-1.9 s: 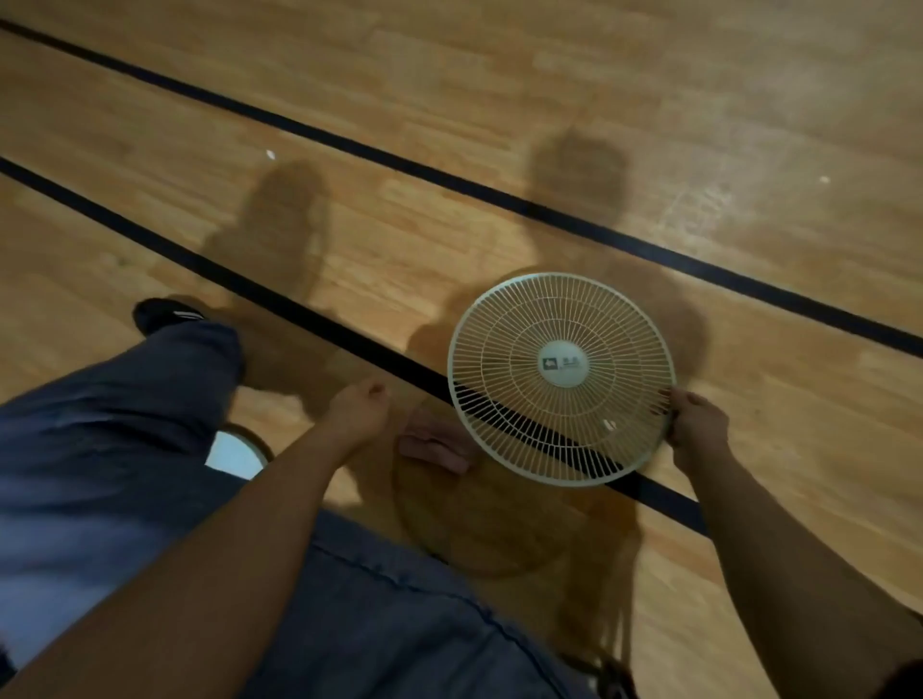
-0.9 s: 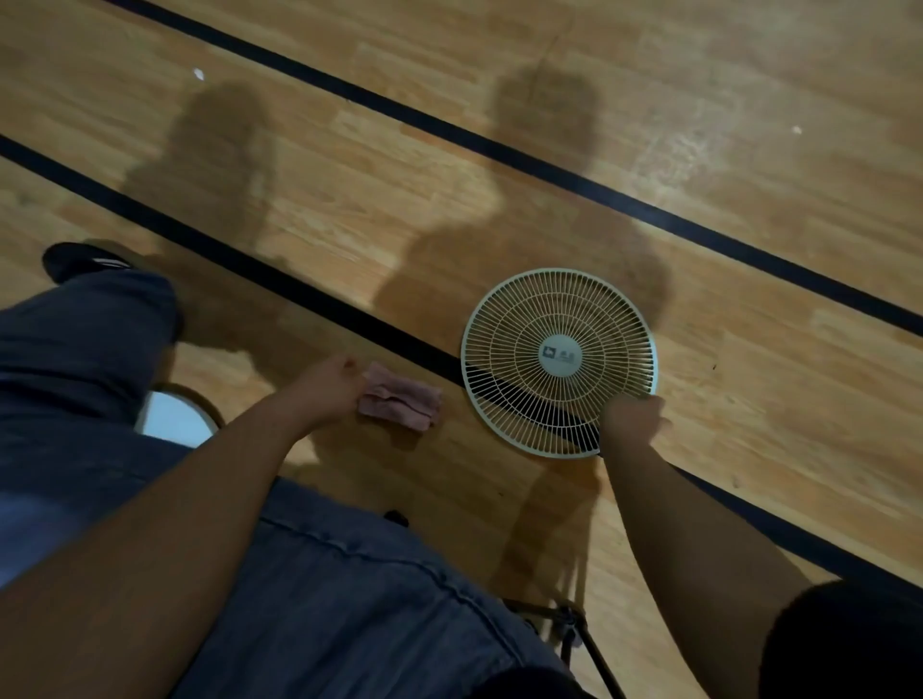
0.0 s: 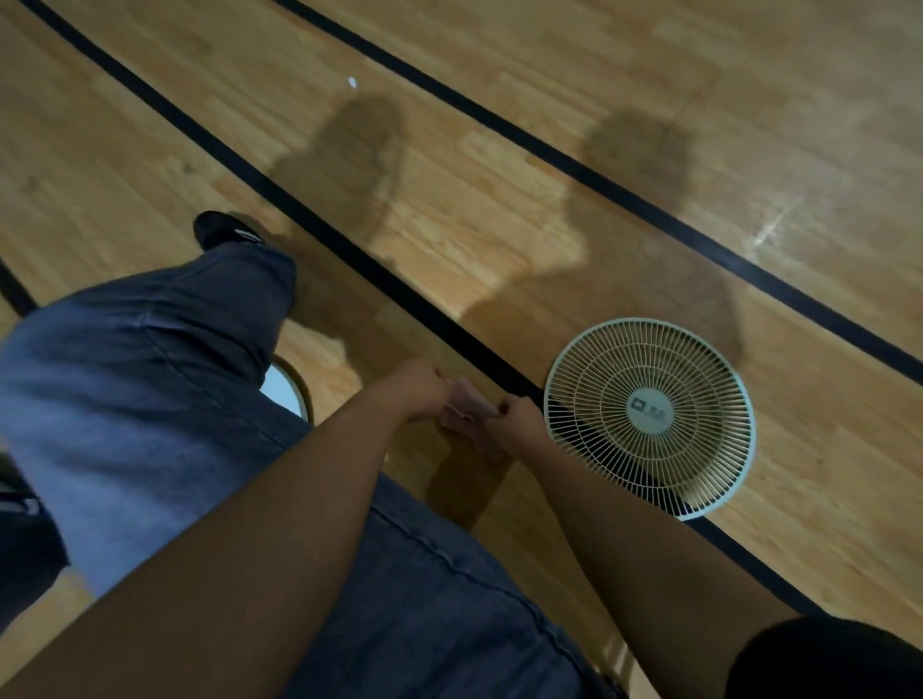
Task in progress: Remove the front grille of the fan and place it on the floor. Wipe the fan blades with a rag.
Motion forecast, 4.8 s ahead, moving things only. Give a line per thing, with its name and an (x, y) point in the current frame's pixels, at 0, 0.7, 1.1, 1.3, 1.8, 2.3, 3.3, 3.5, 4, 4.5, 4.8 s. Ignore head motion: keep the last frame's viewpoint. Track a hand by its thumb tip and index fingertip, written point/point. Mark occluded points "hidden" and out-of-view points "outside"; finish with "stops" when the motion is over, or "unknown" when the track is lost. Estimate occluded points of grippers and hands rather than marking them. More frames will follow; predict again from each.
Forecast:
pink rag: (472, 412) (425, 296) (191, 244) outside hidden hidden hidden hidden hidden hidden hidden
left hand: (445, 376)/(436, 373) (372, 253)/(384, 285) (85, 210)/(66, 241) outside unknown
right hand: (491, 422)/(500, 426) (442, 302)/(448, 289) (241, 243)/(233, 224) (17, 222)/(14, 145) unknown

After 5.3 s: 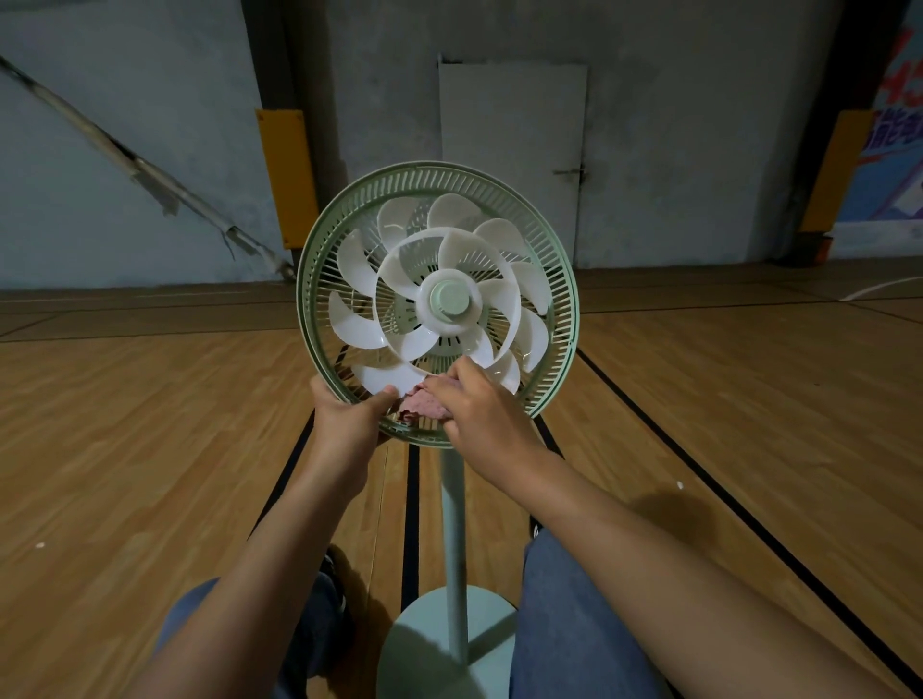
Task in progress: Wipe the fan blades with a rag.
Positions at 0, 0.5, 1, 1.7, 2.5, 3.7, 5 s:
pink rag: (424, 402) (495, 404) (490, 416) (498, 377) (511, 386) (490, 381) (515, 374)
right hand: (458, 416)/(434, 384) (506, 417)/(492, 384) (504, 426)/(490, 390) (516, 395)/(497, 364) (529, 406)/(511, 372) (496, 391)/(484, 366) (535, 394)/(516, 361)

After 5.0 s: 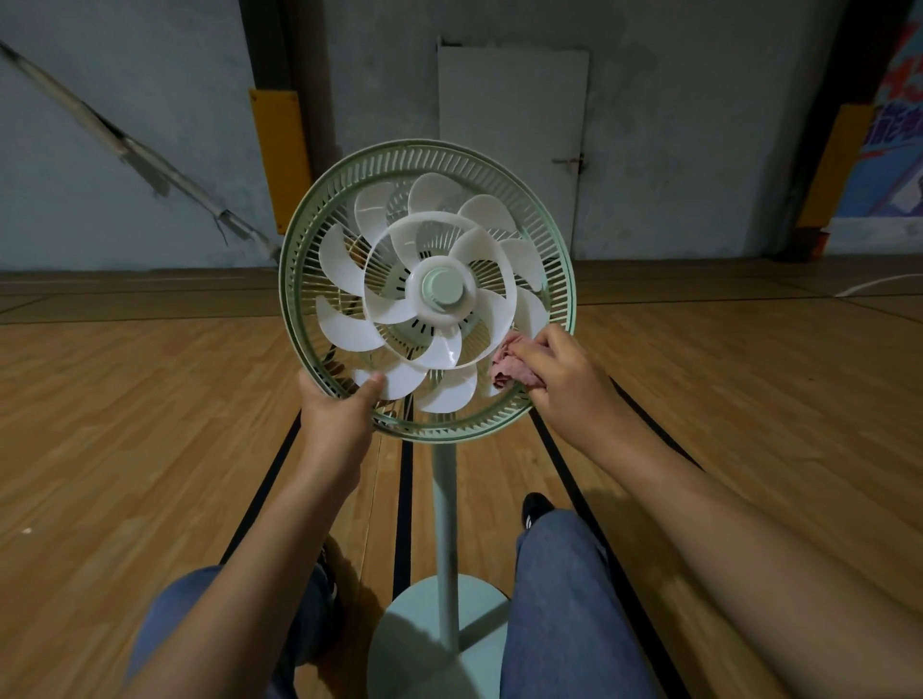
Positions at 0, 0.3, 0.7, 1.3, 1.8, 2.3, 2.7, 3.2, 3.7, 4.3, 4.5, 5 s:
pink rag: (512, 363) (489, 415) (503, 374) (504, 397) (520, 383) (490, 411) (517, 362) (484, 372) (444, 399) (500, 387) (521, 367) (487, 415)
right hand: (532, 384)/(514, 350) (505, 420)/(486, 395) (529, 388)/(503, 364) (517, 401)/(495, 377) (535, 405)/(521, 378) (496, 412)/(481, 392) (524, 369)/(511, 339) (494, 389)/(480, 371) (471, 405)/(436, 375) (517, 398)/(495, 365) (536, 380)/(519, 345) (507, 422)/(484, 397)

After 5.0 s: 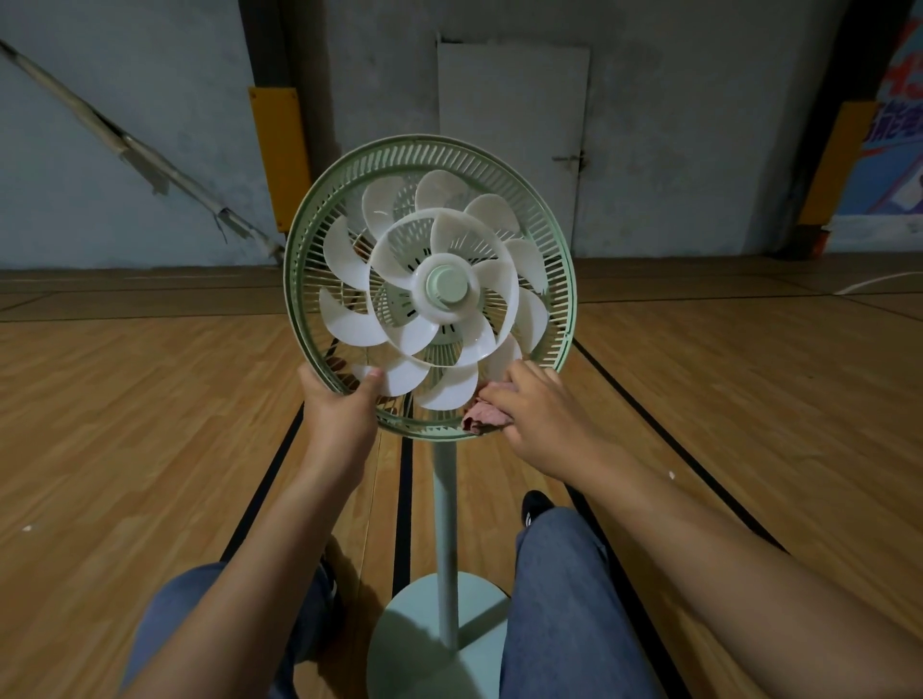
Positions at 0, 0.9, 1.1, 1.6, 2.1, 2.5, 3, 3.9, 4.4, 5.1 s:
pink rag: (487, 412) (491, 411) (517, 385) (519, 395) (512, 400) (519, 354) (488, 370) (453, 410) (526, 366) (504, 384)
right hand: (508, 420)/(485, 395) (516, 418)/(482, 394) (531, 395)/(502, 367) (543, 407)/(517, 383) (532, 407)/(500, 382) (531, 359)/(517, 338) (500, 384)/(499, 401) (462, 413)/(440, 390) (542, 378)/(518, 341) (525, 395)/(494, 366)

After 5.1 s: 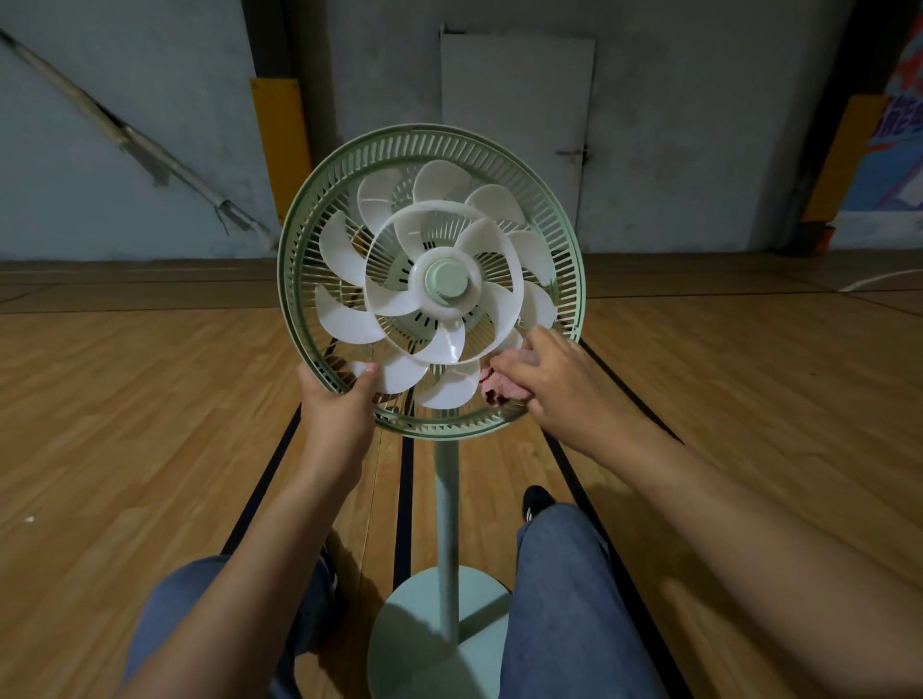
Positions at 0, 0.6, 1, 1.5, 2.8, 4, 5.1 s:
pink rag: (506, 379) (498, 410) (536, 367) (530, 392) (499, 362) (505, 375) (490, 386)
right hand: (528, 390)/(497, 361) (513, 416)/(479, 396) (540, 369)/(520, 349) (547, 399)/(524, 377) (504, 377)/(504, 396) (527, 395)/(504, 357) (516, 402)/(493, 378)

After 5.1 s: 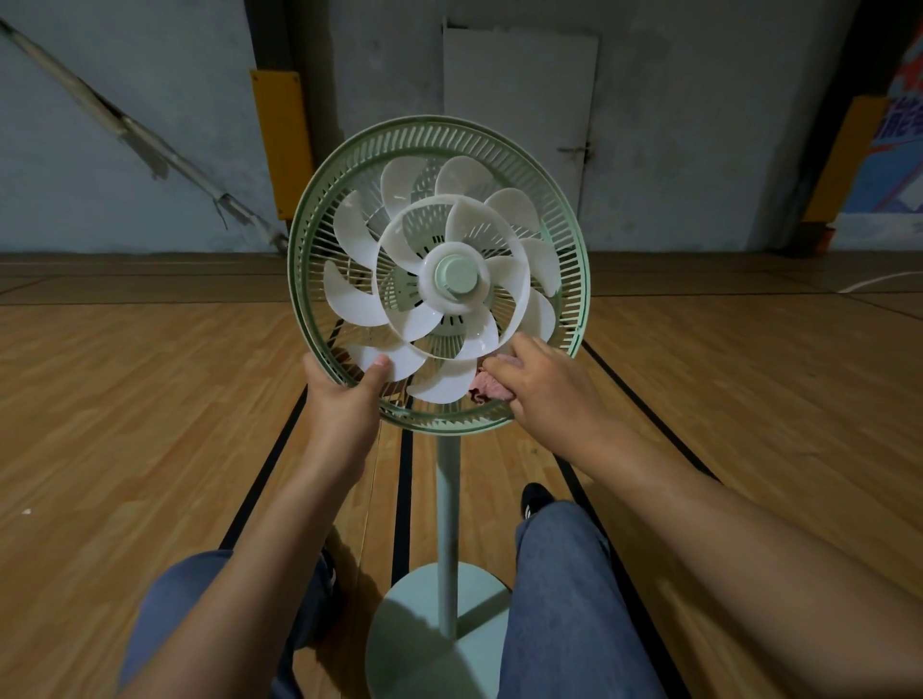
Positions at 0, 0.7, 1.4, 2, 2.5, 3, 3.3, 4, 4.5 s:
pink rag: (493, 382) (514, 383) (483, 406) (529, 356) (490, 359) (436, 373) (462, 387) (503, 377) (501, 369)
right hand: (519, 398)/(497, 374) (534, 387)/(505, 361) (515, 409)/(490, 390) (543, 366)/(537, 351) (497, 373)/(495, 383) (447, 386)/(454, 402) (480, 396)/(460, 369) (520, 389)/(502, 361) (530, 383)/(509, 358)

